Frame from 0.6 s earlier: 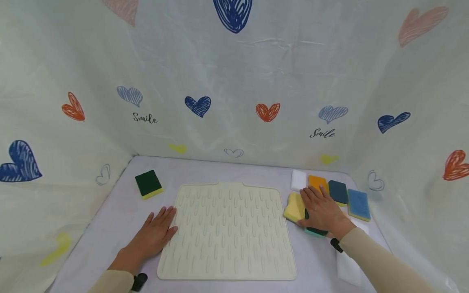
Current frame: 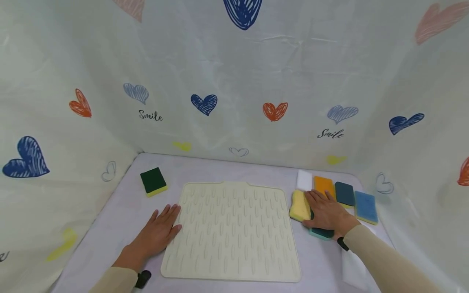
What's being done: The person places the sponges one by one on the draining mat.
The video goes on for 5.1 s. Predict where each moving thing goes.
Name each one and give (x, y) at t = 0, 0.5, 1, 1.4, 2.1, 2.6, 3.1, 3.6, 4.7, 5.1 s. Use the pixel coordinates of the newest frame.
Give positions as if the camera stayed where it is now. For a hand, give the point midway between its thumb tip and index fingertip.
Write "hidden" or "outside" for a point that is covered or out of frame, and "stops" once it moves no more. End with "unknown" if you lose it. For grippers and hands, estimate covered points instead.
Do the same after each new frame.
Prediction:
yellow sponge: (301, 206) (302, 200) (298, 197) (289, 196) (266, 197) (245, 198) (219, 199) (202, 197) (194, 198) (193, 198)
right hand: (303, 210) (305, 203) (300, 199) (290, 199) (268, 200) (246, 199) (219, 199) (201, 197) (194, 199) (193, 199)

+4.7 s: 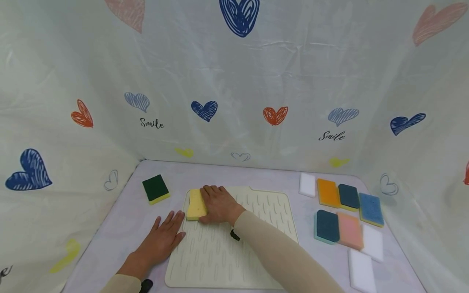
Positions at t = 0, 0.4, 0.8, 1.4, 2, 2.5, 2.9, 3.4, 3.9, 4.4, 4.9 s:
right hand: (197, 205) (195, 205) (196, 205) (195, 205) (204, 205) (237, 208) (277, 213) (320, 223) (332, 227) (330, 231) (330, 231)

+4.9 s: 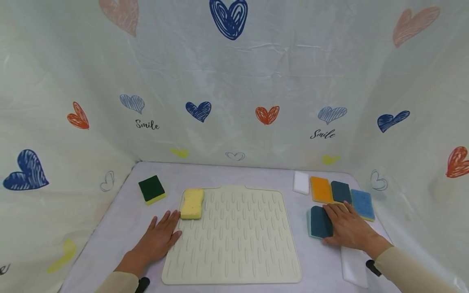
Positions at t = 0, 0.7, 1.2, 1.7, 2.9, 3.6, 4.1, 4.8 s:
dark teal and mint sponge: (320, 221) (305, 207) (284, 202) (261, 200) (223, 199) (215, 200) stops
right hand: (323, 227) (306, 210) (285, 204) (262, 203) (222, 201) (214, 201) stops

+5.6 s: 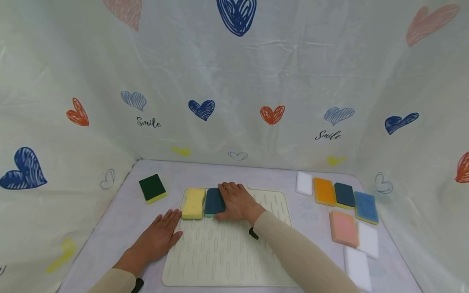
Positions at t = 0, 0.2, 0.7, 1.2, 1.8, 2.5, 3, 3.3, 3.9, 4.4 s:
pink sponge: (344, 229) (344, 229) (344, 229) (344, 229) (344, 229) (344, 228) (345, 226) (344, 226) (339, 217) (320, 208)
right hand: (214, 203) (214, 201) (235, 199) (279, 206) (340, 222) (349, 230) (351, 229) (347, 228) (341, 221) (322, 212)

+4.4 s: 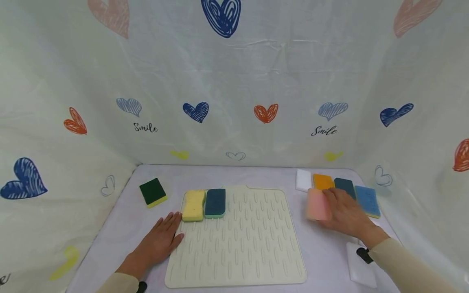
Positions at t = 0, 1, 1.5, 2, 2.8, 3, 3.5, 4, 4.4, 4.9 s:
pink sponge: (319, 204) (281, 200) (261, 201) (250, 201) (239, 200) (237, 200) stops
right hand: (321, 208) (282, 202) (262, 204) (249, 203) (238, 202) stops

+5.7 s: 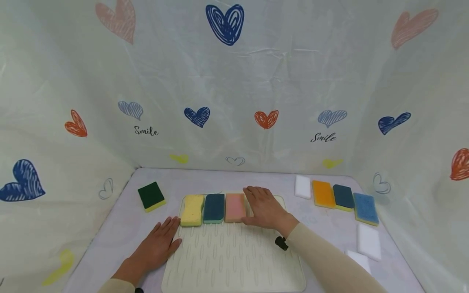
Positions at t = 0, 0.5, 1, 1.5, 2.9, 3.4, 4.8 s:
white sponge: (369, 242) (369, 242) (369, 242) (369, 242) (368, 239) (368, 236) (311, 210)
right hand: (241, 206) (272, 210) (314, 214) (355, 227) (373, 245) (372, 241) (314, 213)

